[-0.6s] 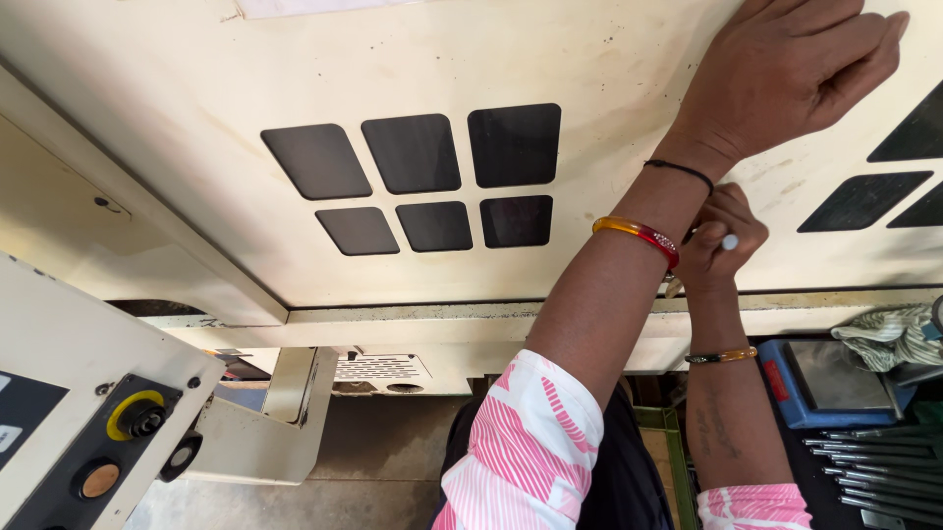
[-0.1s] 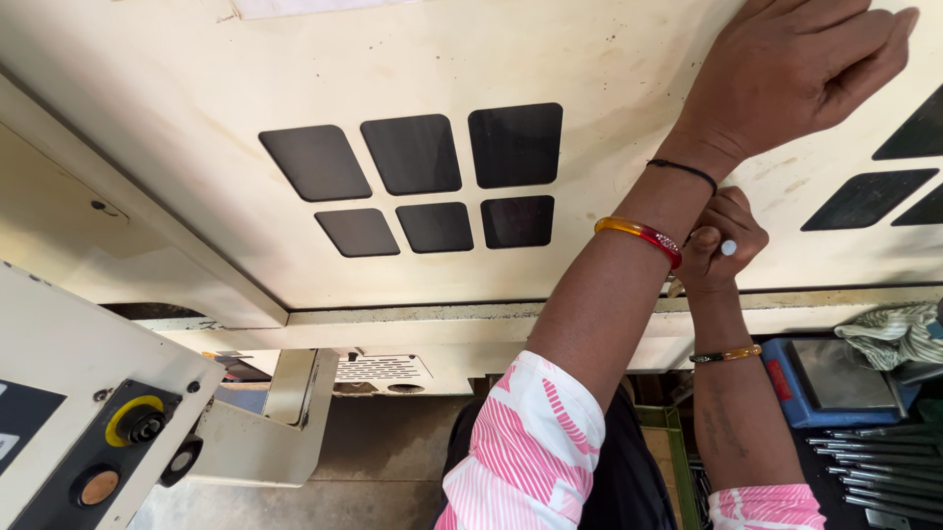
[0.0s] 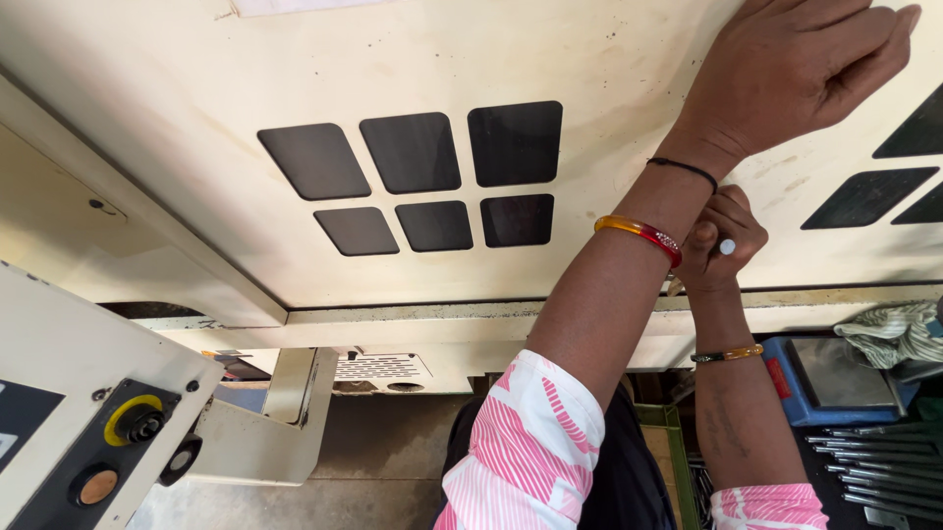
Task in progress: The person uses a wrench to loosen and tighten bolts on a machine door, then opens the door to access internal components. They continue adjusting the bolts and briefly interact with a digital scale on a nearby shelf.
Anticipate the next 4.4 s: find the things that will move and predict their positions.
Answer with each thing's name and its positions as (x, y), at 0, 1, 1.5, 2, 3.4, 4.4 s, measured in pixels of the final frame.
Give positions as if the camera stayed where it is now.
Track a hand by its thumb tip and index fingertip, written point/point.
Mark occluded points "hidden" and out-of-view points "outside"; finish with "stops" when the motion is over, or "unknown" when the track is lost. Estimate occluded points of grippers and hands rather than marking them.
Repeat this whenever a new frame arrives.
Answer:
silver metal rod: (726, 246) (738, 259) (707, 250) (720, 252) (731, 218) (735, 218)
left hand: (914, 25)/(880, 44) (917, 31)/(890, 40) (897, 39)/(890, 32) (896, 41)/(869, 49) (891, 34)/(892, 20) (902, 32)/(887, 36)
right hand: (704, 222)/(687, 219) (725, 235)/(702, 251) (688, 211)/(678, 217) (699, 212)/(686, 232) (718, 185)/(704, 186) (724, 190)/(711, 196)

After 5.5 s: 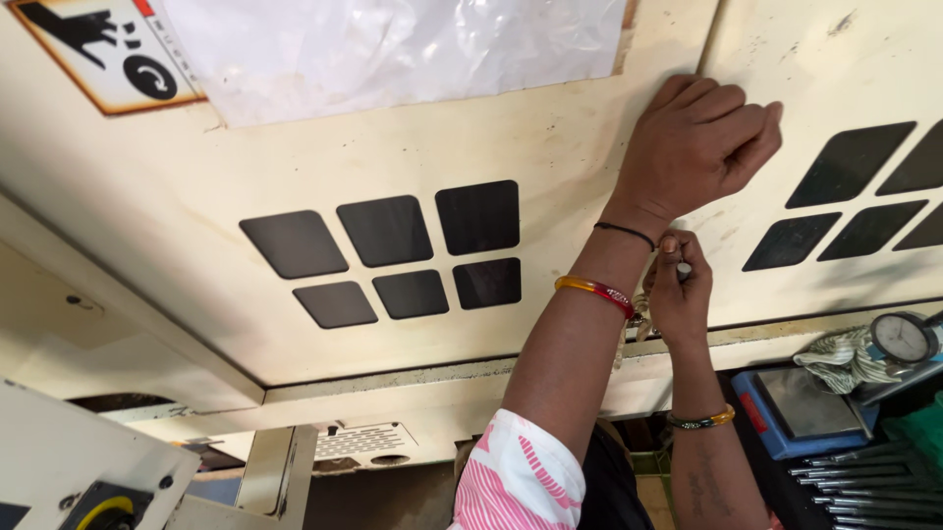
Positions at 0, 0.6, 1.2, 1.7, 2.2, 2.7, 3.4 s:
left hand: (777, 117)/(756, 134) (787, 114)/(751, 146) (789, 114)/(748, 148) (781, 113)/(751, 136) (775, 113)/(751, 133) (775, 114)/(763, 118) (766, 118)/(766, 111)
right hand: (670, 240)/(655, 246) (674, 230)/(664, 270) (671, 240)/(660, 279) (667, 238)/(657, 273) stops

